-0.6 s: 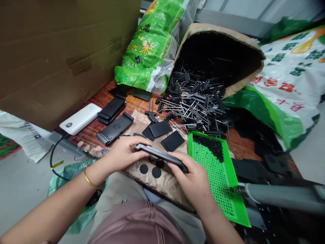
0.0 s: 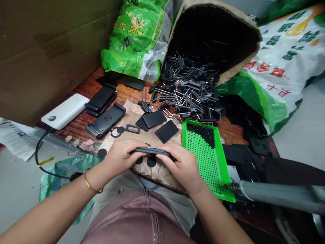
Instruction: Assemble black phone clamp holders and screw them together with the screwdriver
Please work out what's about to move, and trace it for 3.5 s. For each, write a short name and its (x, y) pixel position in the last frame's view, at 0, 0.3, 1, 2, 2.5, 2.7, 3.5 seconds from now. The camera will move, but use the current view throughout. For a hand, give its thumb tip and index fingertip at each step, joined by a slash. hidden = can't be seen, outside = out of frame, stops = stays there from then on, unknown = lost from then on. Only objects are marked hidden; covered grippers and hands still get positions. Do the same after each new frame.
black phone clamp holder: (152, 152) (152, 152) (161, 147) (157, 149) (159, 142) (158, 150) (151, 151)
stack of black phone clamp holders: (101, 100) (101, 100) (100, 101) (140, 119) (165, 130) (160, 144) (151, 141)
left hand: (146, 151)/(149, 149) (148, 153)/(152, 151) (108, 98)/(96, 96) unknown
right hand: (158, 155)/(155, 150) (159, 155)/(155, 151) (165, 142)/(161, 137) (162, 148)/(158, 142) (166, 149)/(172, 139) (172, 151)/(182, 136) (159, 152)/(159, 137)

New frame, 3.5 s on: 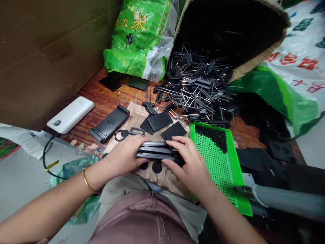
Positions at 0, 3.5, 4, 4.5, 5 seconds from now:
black phone clamp holder: (156, 156) hidden hidden (110, 123) (164, 151)
black ribbed plastic plate: (138, 83) (140, 83) (151, 114) (149, 147) (149, 147)
left hand: (146, 158)/(151, 144) (143, 84)/(141, 81) (144, 119)/(147, 113) (117, 129)/(107, 118) (157, 163)/(158, 137)

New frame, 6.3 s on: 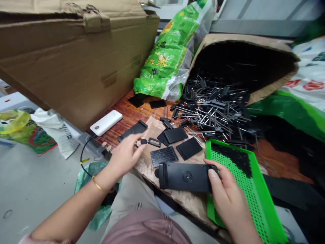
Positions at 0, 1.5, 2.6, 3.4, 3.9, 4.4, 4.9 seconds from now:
black phone clamp holder: (187, 178) (179, 162) (181, 174) (182, 186) (128, 123) (130, 122) (127, 121)
black phone clamp holder: (132, 132) (170, 176) (182, 165) (182, 180) (130, 127) (132, 126) (128, 125)
left hand: (145, 144)/(144, 135) (162, 149)/(163, 146) (172, 190)/(171, 165) (173, 189)/(174, 181) (131, 123)/(127, 126) (135, 129)/(129, 118) (159, 148)/(157, 139)
right hand: (209, 170)/(203, 161) (204, 156)/(195, 149) (194, 171)/(191, 166) (191, 188)/(189, 180) (183, 175)/(179, 160) unknown

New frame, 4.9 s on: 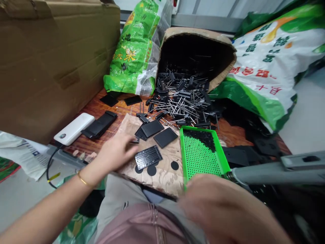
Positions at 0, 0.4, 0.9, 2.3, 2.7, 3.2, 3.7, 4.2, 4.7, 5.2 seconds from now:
black ribbed plastic plate: (148, 157) (148, 157) (148, 157) (152, 149) (147, 149) (145, 147) (156, 160) (153, 168) (155, 171) (155, 177)
black clamp jaw with two metal rods: (143, 118) (142, 114) (140, 110) (183, 172) (185, 161) (203, 151) (176, 158) (171, 159) (167, 151) (164, 155)
left hand: (137, 145)/(134, 137) (155, 133)/(152, 124) (142, 115)/(142, 117) (149, 163)/(147, 146) (142, 158)/(142, 144) (147, 158)/(137, 144) (153, 177)/(153, 154) (166, 171)/(163, 163) (152, 152)/(167, 165) (156, 156)/(169, 176)
right hand: (192, 196)/(176, 191) (178, 177)/(165, 173) (172, 170)/(162, 168) (185, 176)/(179, 167) (192, 162)/(180, 157) (196, 148)/(203, 129) (171, 155)/(166, 145) (168, 156)/(163, 148) (170, 149)/(163, 146) (165, 153)/(158, 149)

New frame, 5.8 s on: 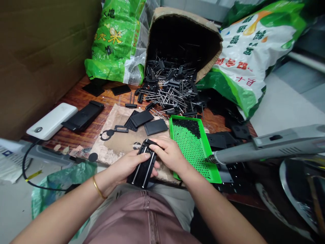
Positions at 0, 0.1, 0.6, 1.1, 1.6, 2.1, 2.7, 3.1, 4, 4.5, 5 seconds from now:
black ribbed plastic plate: (142, 166) (141, 166) (142, 167) (141, 167) (143, 167) (143, 166) (142, 166) (135, 142) (133, 159) (131, 152) (130, 154)
black clamp jaw with two metal rods: (149, 147) (149, 147) (149, 147) (147, 147) (147, 146) (147, 146) (147, 145) (124, 127) (125, 177) (126, 171) (126, 173)
black clamp jaw with two metal rods: hidden hidden hidden hidden hidden hidden hidden hidden (174, 106) (182, 115) (166, 129)
left hand: (154, 154)/(156, 162) (154, 155)/(156, 161) (158, 159)/(158, 160) (156, 162)/(157, 161) (155, 154)/(156, 158) (156, 156)/(156, 161) (151, 152)/(156, 160) (125, 131)/(135, 126) (136, 143)/(148, 153) (128, 134)/(143, 145) (127, 136)/(143, 147)
right hand: (150, 145)/(144, 143) (149, 145)/(144, 144) (149, 144)/(151, 148) (147, 145)/(140, 144) (153, 144)/(145, 140) (152, 145)/(144, 141) (152, 145)/(144, 141) (146, 144)/(144, 143) (173, 102)/(176, 105) (185, 118)/(185, 107) (168, 129)/(167, 123)

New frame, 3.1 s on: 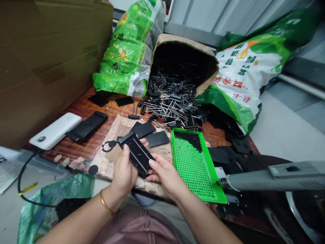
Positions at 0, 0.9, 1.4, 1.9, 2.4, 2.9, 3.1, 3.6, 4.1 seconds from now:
black ribbed plastic plate: (139, 156) (136, 174) (133, 166) (132, 168) (139, 180) (139, 182) (140, 183) (139, 190) (138, 185)
black clamp jaw with two metal rods: (128, 140) (128, 195) (128, 187) (128, 189) (132, 203) (131, 207) (132, 208) (132, 213) (132, 208)
black clamp jaw with two metal rods: hidden (176, 119) (185, 130) (169, 143) (149, 153) (149, 156) (150, 157) (149, 161) (145, 159)
left hand: (129, 144)/(138, 138) (140, 157)/(151, 168) (132, 146)/(147, 159) (130, 149)/(146, 161) (138, 158)/(153, 173) (140, 160)/(154, 175) (141, 160)/(155, 178) (152, 168)/(158, 181) (154, 169)/(155, 177)
right hand: (150, 158)/(146, 156) (175, 115)/(178, 118) (188, 133)/(188, 122) (172, 143)/(170, 136) (152, 151)/(146, 146) (152, 155)/(146, 150) (153, 155)/(146, 150) (152, 160)/(145, 154) (148, 160)/(143, 155)

